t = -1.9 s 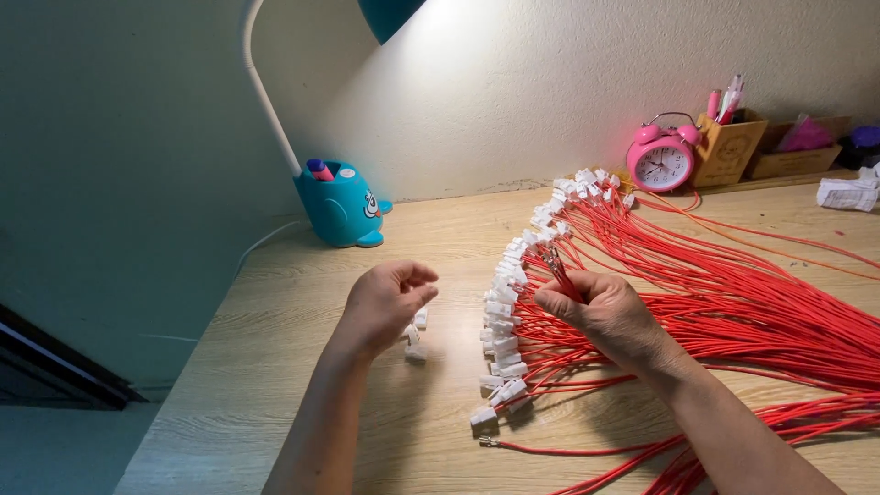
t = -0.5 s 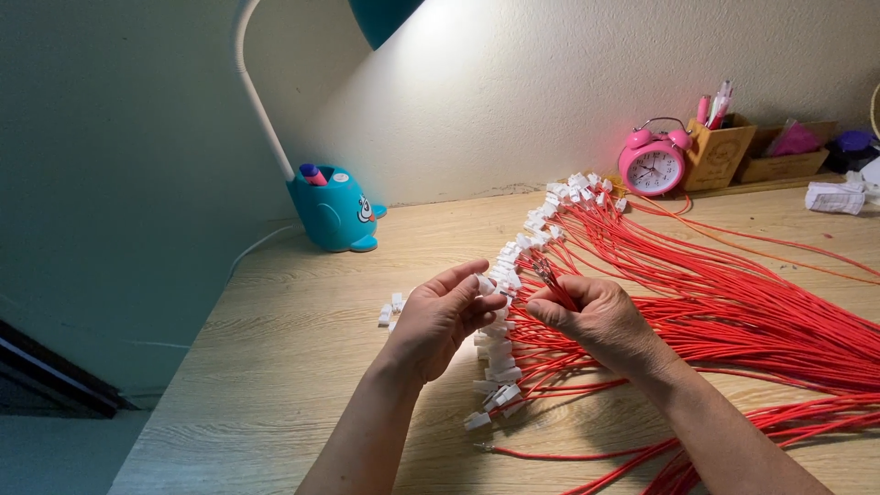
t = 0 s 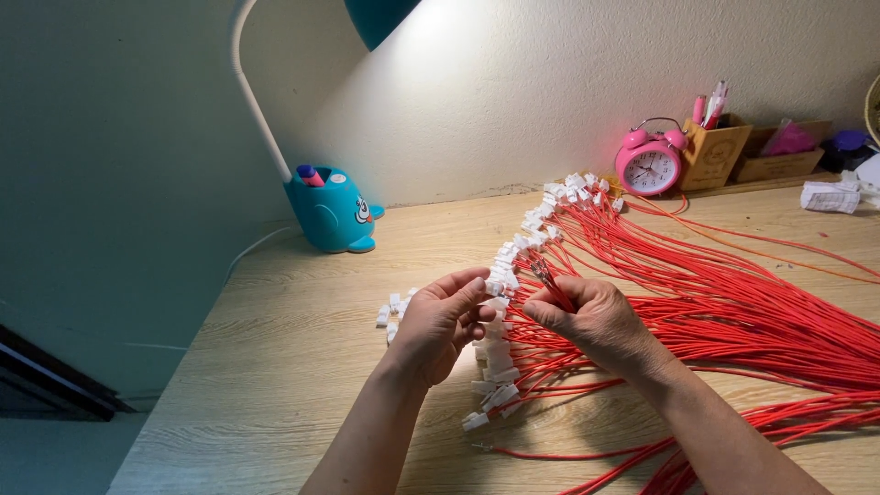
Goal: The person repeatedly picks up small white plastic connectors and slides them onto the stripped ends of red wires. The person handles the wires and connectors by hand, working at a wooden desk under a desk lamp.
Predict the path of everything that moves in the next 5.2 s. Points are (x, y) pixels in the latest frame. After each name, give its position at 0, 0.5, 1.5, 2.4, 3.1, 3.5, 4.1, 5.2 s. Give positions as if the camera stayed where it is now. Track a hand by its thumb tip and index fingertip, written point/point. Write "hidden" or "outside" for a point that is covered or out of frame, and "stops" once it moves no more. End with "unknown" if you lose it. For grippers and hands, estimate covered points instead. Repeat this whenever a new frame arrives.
small bunch of red wires with metal terminals: (554, 289) (555, 289) (547, 279) (525, 308) (553, 276) (557, 276) (559, 275) (564, 277)
small white plastic connector: hidden hidden hidden (407, 361) (407, 361) (413, 362) (494, 282) (493, 285)
left hand: (482, 279)/(488, 274) (502, 288)/(500, 281) (486, 292)/(486, 280) (498, 306)/(501, 298) (414, 298)/(418, 280) (418, 363)/(420, 354) (497, 287)/(503, 271) (492, 292)/(496, 274)
right hand: (526, 311)/(526, 308) (529, 314)/(530, 313) (534, 284)/(533, 305) (521, 321)/(527, 321) (543, 287)/(533, 299) (541, 292)/(536, 297) stops

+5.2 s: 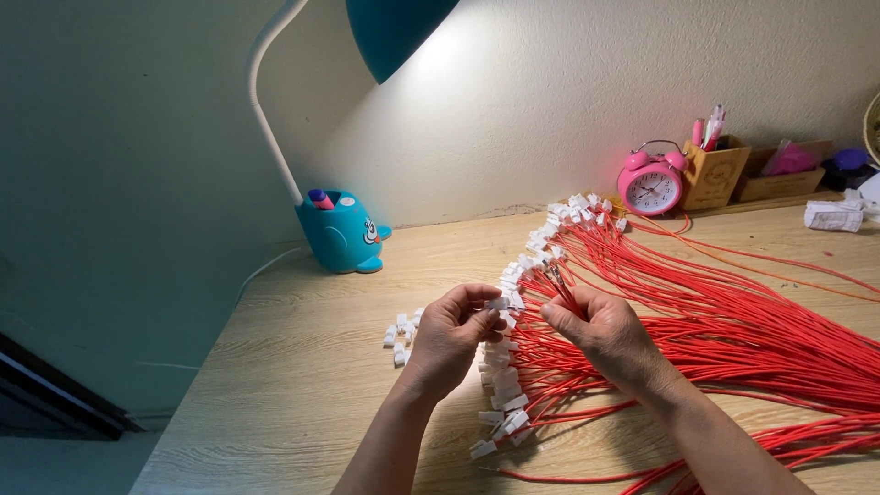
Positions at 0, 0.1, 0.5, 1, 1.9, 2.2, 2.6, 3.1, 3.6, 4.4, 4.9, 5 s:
small bunch of red wires with metal terminals: (567, 296) (565, 295) (564, 295) (566, 295) (559, 302) (560, 309) (566, 292) (542, 321) (560, 296) stops
small white plastic connector: (496, 304) (497, 304) (497, 301) (495, 302) (509, 312) (516, 315) (508, 315) hidden hidden hidden hidden hidden
left hand: (495, 311)/(500, 293) (495, 311)/(499, 293) (495, 309)/(499, 292) (494, 313)/(498, 292) (513, 319)/(517, 299) (521, 321)/(528, 302) (510, 322)/(517, 304) (519, 301)/(525, 290) (510, 301)/(520, 296) (417, 374)/(409, 361) (423, 352)/(419, 339) (448, 321)/(449, 306)
right hand: (546, 309)/(545, 318) (544, 310)/(544, 317) (545, 308)/(545, 315) (545, 310)/(548, 320) (540, 318)/(543, 329) (532, 320)/(535, 328) (540, 301)/(533, 318) (525, 331)/(515, 343) (533, 303)/(536, 331) (539, 308)/(545, 333) stops

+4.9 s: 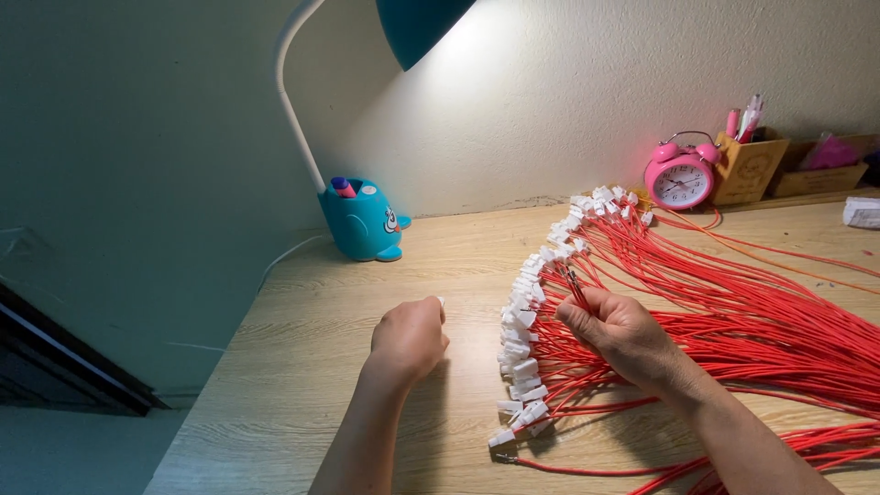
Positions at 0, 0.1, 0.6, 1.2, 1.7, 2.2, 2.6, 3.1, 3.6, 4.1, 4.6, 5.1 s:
small bunch of red wires with metal terminals: (580, 296) (579, 295) (583, 295) (584, 294) (586, 305) (582, 303) (583, 295) (568, 310) (563, 300) (581, 294) (574, 295) (572, 293)
small white plastic connector: hidden hidden (509, 294) (519, 291) (526, 294) (532, 298) (534, 299) hidden hidden hidden hidden hidden
small white plastic connector: hidden hidden hidden hidden hidden (437, 306) (437, 306) (437, 306) (437, 306) (437, 306) (437, 306) (468, 299)
left hand: (440, 341)/(436, 328) (467, 311)/(467, 296) (503, 282)/(499, 284) (512, 281)/(507, 286) (521, 283)/(513, 291) (531, 286)/(522, 293) (537, 294)/(522, 295) (563, 294)/(555, 282) (535, 288)/(542, 282) (473, 284)/(478, 271) (450, 314)/(429, 288) (467, 301)/(465, 297)
right hand: (557, 304)/(561, 328) (558, 306)/(561, 326) (559, 302)/(558, 316) (564, 301)/(564, 312) (552, 309)/(553, 311) (549, 310)/(549, 308) (552, 300)/(545, 307) (537, 311)/(532, 331) (553, 307)/(549, 323) (559, 299)/(555, 307) (555, 300)/(549, 314) (554, 300)/(549, 313)

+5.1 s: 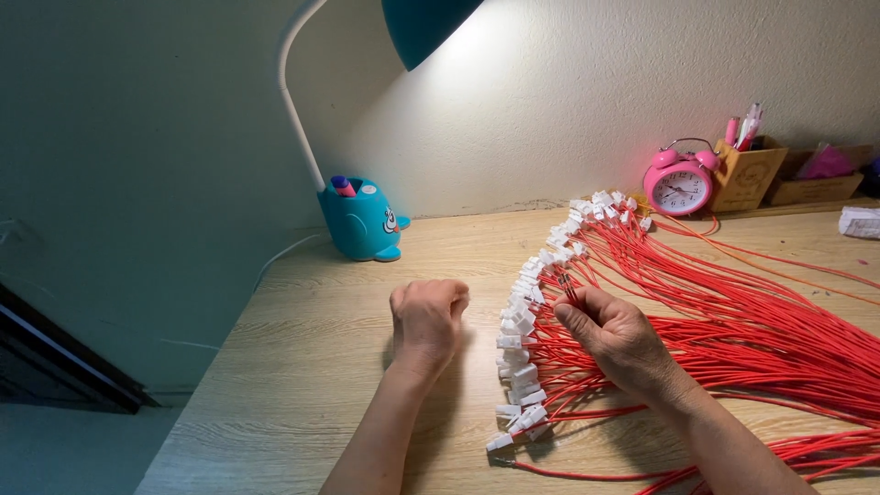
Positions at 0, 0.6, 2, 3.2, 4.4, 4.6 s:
small white plastic connector: (469, 300) (511, 291) (521, 294) (538, 305) hidden hidden
left hand: (467, 302)/(465, 299) (504, 276)/(502, 276) (512, 276)/(513, 288) (536, 300)/(538, 290) (524, 290)/(531, 301) (523, 288)/(528, 300)

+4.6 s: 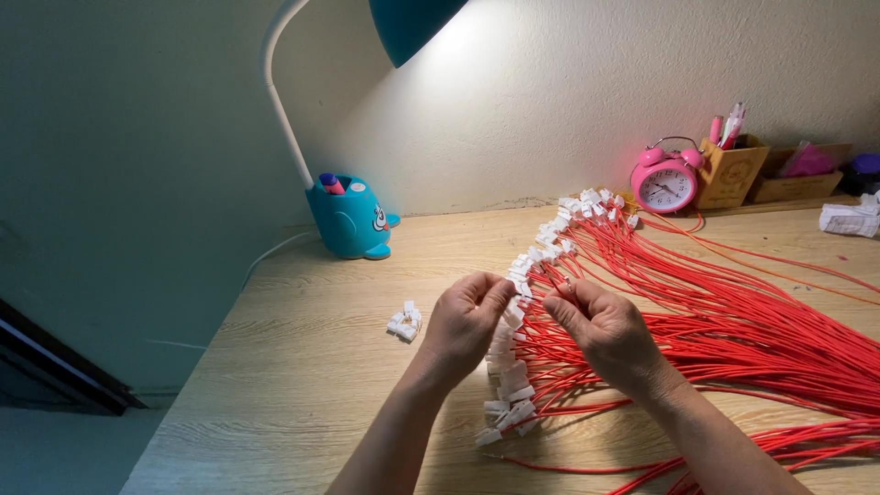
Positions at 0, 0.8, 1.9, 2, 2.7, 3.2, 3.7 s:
small white plastic connector: hidden hidden (495, 298) (495, 299) (501, 303) (508, 303) (515, 300)
left hand: (512, 284)/(517, 295) (424, 316)/(411, 307) (495, 308)/(508, 276) (499, 302)/(507, 276) (504, 307)/(511, 288) (507, 305)/(515, 288) (512, 301)/(520, 285)

